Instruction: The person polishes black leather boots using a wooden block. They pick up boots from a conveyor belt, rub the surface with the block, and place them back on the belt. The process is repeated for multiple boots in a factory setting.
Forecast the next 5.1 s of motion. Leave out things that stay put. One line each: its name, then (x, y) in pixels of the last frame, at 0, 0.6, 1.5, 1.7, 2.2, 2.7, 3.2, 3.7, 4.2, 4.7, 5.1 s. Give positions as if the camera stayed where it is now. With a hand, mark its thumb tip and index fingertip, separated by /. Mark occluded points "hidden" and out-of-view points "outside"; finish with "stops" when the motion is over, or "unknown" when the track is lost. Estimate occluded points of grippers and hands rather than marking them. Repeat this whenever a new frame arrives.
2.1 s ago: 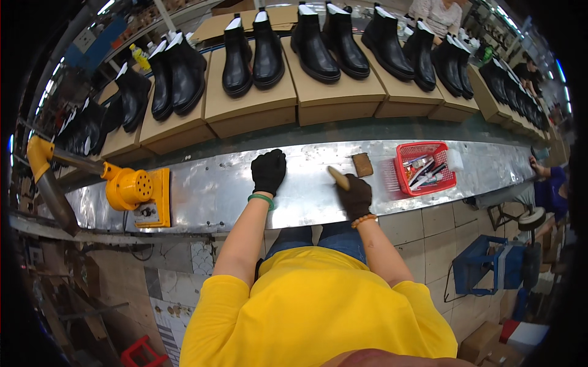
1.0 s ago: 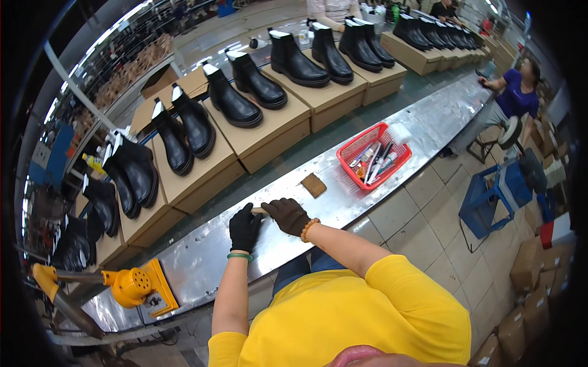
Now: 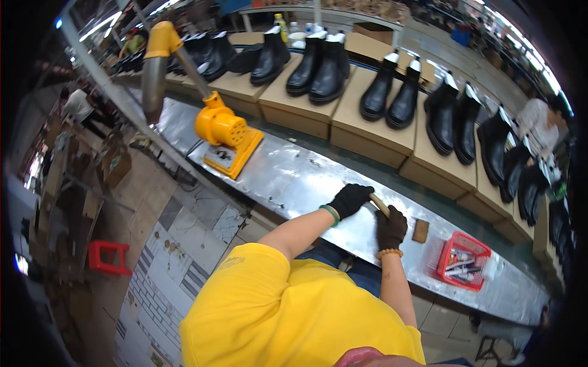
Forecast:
left hand: (367, 199)/(370, 192) (376, 213)/(373, 205) (373, 213)/(368, 208) (373, 214)/(368, 208) (373, 213)/(367, 207) (372, 212)/(367, 207) stops

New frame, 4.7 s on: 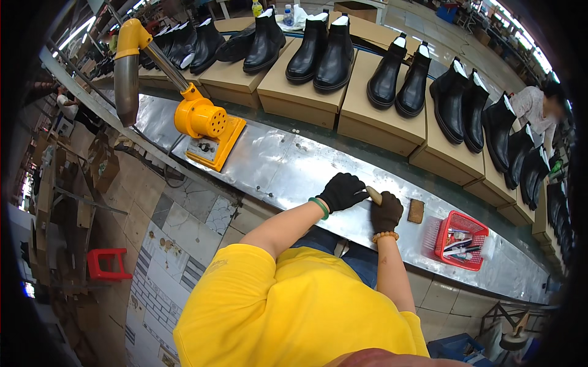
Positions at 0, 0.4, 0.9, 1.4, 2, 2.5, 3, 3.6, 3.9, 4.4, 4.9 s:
wooden polishing block: (375, 195) (375, 195) (377, 199) (374, 201) (372, 200) (396, 203) (400, 208) (397, 205) (396, 204) stops
left hand: (365, 195)/(361, 189) (364, 194)/(360, 188) (353, 178)/(357, 176) (300, 84)/(284, 83) (316, 75)/(301, 76) (346, 87)/(324, 76) (363, 175)/(357, 155) unknown
right hand: (375, 199)/(381, 198) (375, 198)/(381, 196) (377, 199)/(380, 199) (375, 201)/(379, 199) (373, 201)/(376, 199) (399, 206)/(402, 206) (399, 216)/(406, 212) (397, 213)/(404, 210) (395, 212)/(403, 209) unknown

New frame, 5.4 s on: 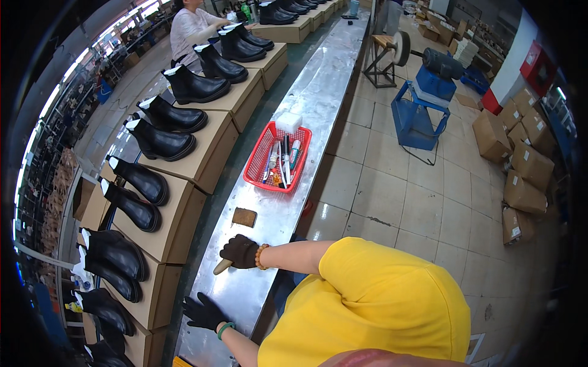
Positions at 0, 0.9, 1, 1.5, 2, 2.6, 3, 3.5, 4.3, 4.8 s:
wooden polishing block: (223, 266) (220, 270) (220, 270) (220, 272) (218, 274) (218, 276) (218, 277) (217, 279) (216, 282) (216, 283)
left hand: (199, 295)/(185, 299) (198, 298)/(182, 301) (198, 298)/(182, 301) (197, 300)/(182, 303) (197, 301)/(182, 304) (196, 302)/(182, 306) (196, 304)/(182, 307) (196, 305)/(181, 309) stops
right hand: (231, 266)/(228, 257) (228, 268)/(225, 261) (228, 268)/(225, 261) (227, 270)/(224, 263) (226, 272)/(224, 265) (226, 274)/(222, 267) (225, 275)/(222, 268) (225, 276)/(221, 270) (224, 281)/(220, 273) (223, 283)/(220, 275)

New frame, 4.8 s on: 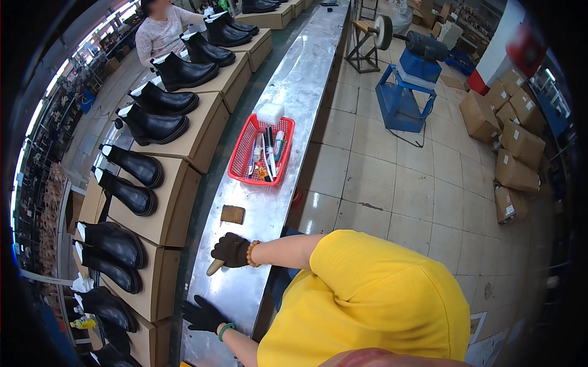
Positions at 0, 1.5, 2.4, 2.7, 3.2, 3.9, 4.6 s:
wooden polishing block: (216, 266) (213, 272) (213, 275) (212, 276) (209, 278) (224, 252) (231, 245)
black leather ankle boot: (115, 336) (115, 336) (115, 336) (115, 336) (115, 336) (115, 336) (105, 317)
right hand: (223, 265)/(219, 257) (221, 270)/(218, 263) (221, 273)/(217, 266) (220, 273)/(217, 267) (218, 276)/(215, 268) (225, 254)/(228, 248) (233, 244)/(232, 241)

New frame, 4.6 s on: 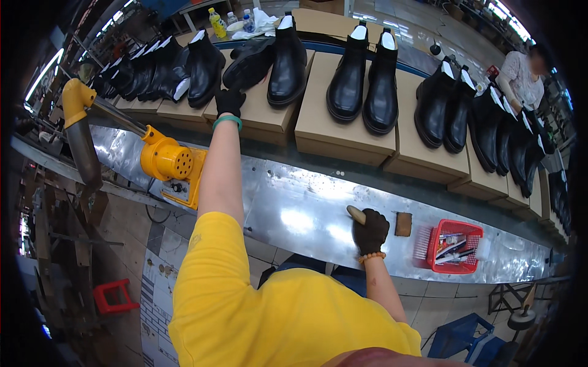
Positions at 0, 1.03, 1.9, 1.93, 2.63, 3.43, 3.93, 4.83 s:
wooden polishing block: (357, 216) (351, 211) (335, 198) (338, 197) (372, 217) (336, 249) (340, 247) (330, 247)
black leather ankle boot: (250, 64) (193, 100) (317, 247) (321, 245) (315, 248) (271, 253) (258, 247) (256, 240)
left hand: (243, 90)/(236, 79) (164, 107)/(157, 97) (261, 241)/(269, 203) (266, 244)/(275, 206) (274, 233)/(268, 167) (244, 248)/(247, 177) (226, 227)/(229, 189) (247, 212)/(248, 191)
right hand: (358, 217)/(362, 216) (350, 212)/(356, 214) (333, 204)/(338, 194) (328, 204)/(334, 190) (355, 220)/(360, 208) (331, 252)/(323, 251) (327, 255)/(329, 230) (318, 253)/(324, 226)

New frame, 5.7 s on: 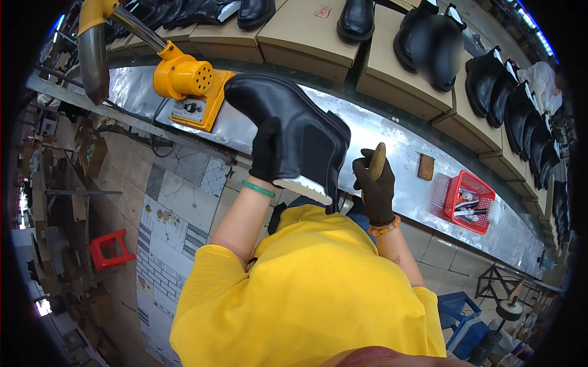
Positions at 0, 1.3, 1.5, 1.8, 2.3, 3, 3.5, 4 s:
wooden polishing block: (377, 165) (421, 171) (425, 182) (423, 188) (419, 174) (395, 202) (428, 159) (419, 152)
black leather ankle boot: (296, 136) (353, 161) (354, 164) (356, 161) (373, 162) (401, 144) (346, 144) (340, 143)
left hand: (274, 123)/(286, 114) (317, 142)/(321, 135) (321, 141)/(320, 123) (326, 132)/(323, 104) (342, 114)/(347, 103) (360, 102)/(361, 86) (301, 119)/(311, 105) (282, 111)/(293, 96)
right hand: (357, 164)/(362, 152) (415, 161)/(421, 147) (421, 175)/(429, 158) (417, 183)/(426, 165) (404, 184)/(404, 174) (407, 180)/(400, 174) (419, 152)/(427, 134) (410, 146)/(418, 127)

